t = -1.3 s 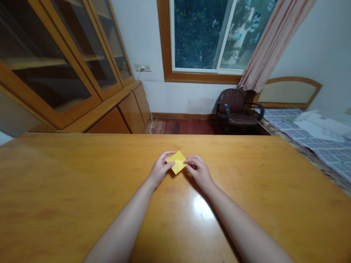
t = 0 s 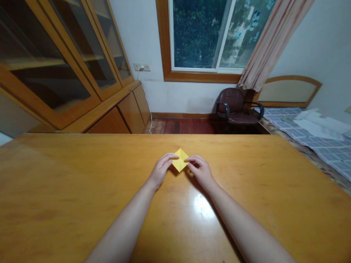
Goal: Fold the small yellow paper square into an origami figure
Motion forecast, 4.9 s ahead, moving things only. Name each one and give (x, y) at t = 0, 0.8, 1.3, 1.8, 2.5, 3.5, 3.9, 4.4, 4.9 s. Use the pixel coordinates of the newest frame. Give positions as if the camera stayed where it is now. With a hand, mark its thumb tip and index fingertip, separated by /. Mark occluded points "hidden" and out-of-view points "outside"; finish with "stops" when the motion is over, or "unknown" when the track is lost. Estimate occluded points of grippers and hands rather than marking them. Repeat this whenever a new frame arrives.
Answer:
yellow origami paper: (180, 160) (181, 159) (181, 161) (180, 162) (181, 163) (180, 169) (182, 166) stops
left hand: (172, 161)/(178, 159) (179, 166)/(179, 163) stops
right hand: (189, 164)/(185, 162) (185, 167)/(184, 164) (185, 164)/(188, 164) (185, 164)/(184, 164) (184, 166)/(184, 164) (184, 167)/(184, 160) (184, 167)/(186, 157) (185, 167)/(186, 157) (187, 164)/(190, 155)

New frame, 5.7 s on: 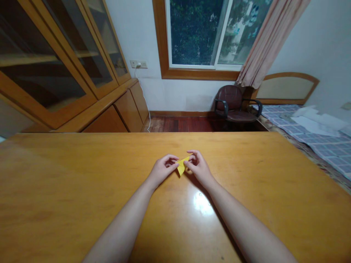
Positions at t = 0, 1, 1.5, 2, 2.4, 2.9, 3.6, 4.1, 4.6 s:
yellow origami paper: (182, 165) (182, 166) (183, 166) (180, 161) (180, 161) (179, 159) (176, 156) (181, 163) (182, 165)
left hand: (179, 165)/(178, 160) (179, 165)/(179, 161) (178, 165)/(181, 161) (176, 162)/(177, 157) (177, 161)/(176, 157) (175, 160)/(174, 156) (172, 157)/(170, 153) (178, 163)/(177, 158) (179, 164)/(178, 159)
right hand: (185, 162)/(188, 153) (191, 157)/(193, 149) (192, 157)/(195, 149) (186, 160)/(184, 163) (182, 165)/(181, 167) (181, 168)/(181, 171) (182, 166)/(181, 166) (185, 160)/(184, 163) (188, 158)/(187, 160)

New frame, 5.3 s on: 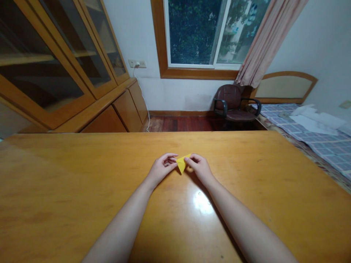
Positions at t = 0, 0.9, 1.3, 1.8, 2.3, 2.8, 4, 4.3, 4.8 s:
yellow origami paper: (182, 164) (181, 164) (180, 162) (179, 160) (175, 165) (173, 160) (181, 160) (180, 160) (179, 168)
left hand: (178, 164)/(177, 157) (179, 164)/(178, 161) (177, 162)/(176, 163) (178, 163)/(177, 162) (176, 160)/(173, 165) (170, 156)/(169, 160) (170, 157)/(169, 158) (171, 156)/(170, 154) (178, 163)/(177, 166)
right hand: (186, 159)/(187, 165) (183, 162)/(185, 166) (182, 163)/(182, 165) (183, 162)/(182, 164) (182, 164)/(181, 168) (185, 159)/(184, 161) (189, 157)/(188, 160) (188, 157)/(187, 160) (182, 164)/(182, 165)

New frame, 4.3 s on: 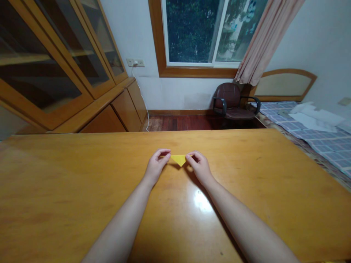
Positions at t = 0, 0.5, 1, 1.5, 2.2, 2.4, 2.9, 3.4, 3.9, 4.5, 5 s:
yellow origami paper: (179, 159) (178, 166) (177, 163) (177, 163) (182, 157) (179, 159) (178, 164) (181, 157) (179, 163) (178, 166) (175, 160)
left hand: (170, 155)/(169, 153) (177, 162)/(176, 164) (174, 160)/(173, 163) (174, 159)/(173, 162) (166, 154)/(166, 155) (170, 155)/(170, 154) (176, 160)/(176, 165) (166, 154)/(167, 156) (176, 160)/(176, 162) (178, 163)/(178, 166) (172, 158)/(172, 161)
right hand: (187, 156)/(186, 159) (181, 163)/(181, 164) (186, 159)/(185, 161) (183, 160)/(182, 160) (189, 155)/(188, 158) (187, 157)/(186, 160) (184, 160)/(183, 164) (189, 156)/(187, 159) (185, 160)/(183, 162) (182, 163)/(181, 165) (188, 156)/(188, 158)

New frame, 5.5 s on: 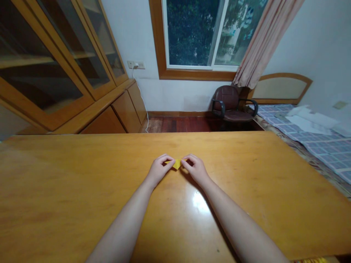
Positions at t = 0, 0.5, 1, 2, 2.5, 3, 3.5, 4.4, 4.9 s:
left hand: (174, 161)/(174, 164) (175, 162)/(175, 165) (175, 163)/(175, 166) (175, 163)/(175, 166) (174, 162)/(173, 164) (169, 157)/(169, 158) (176, 163)/(176, 164) stops

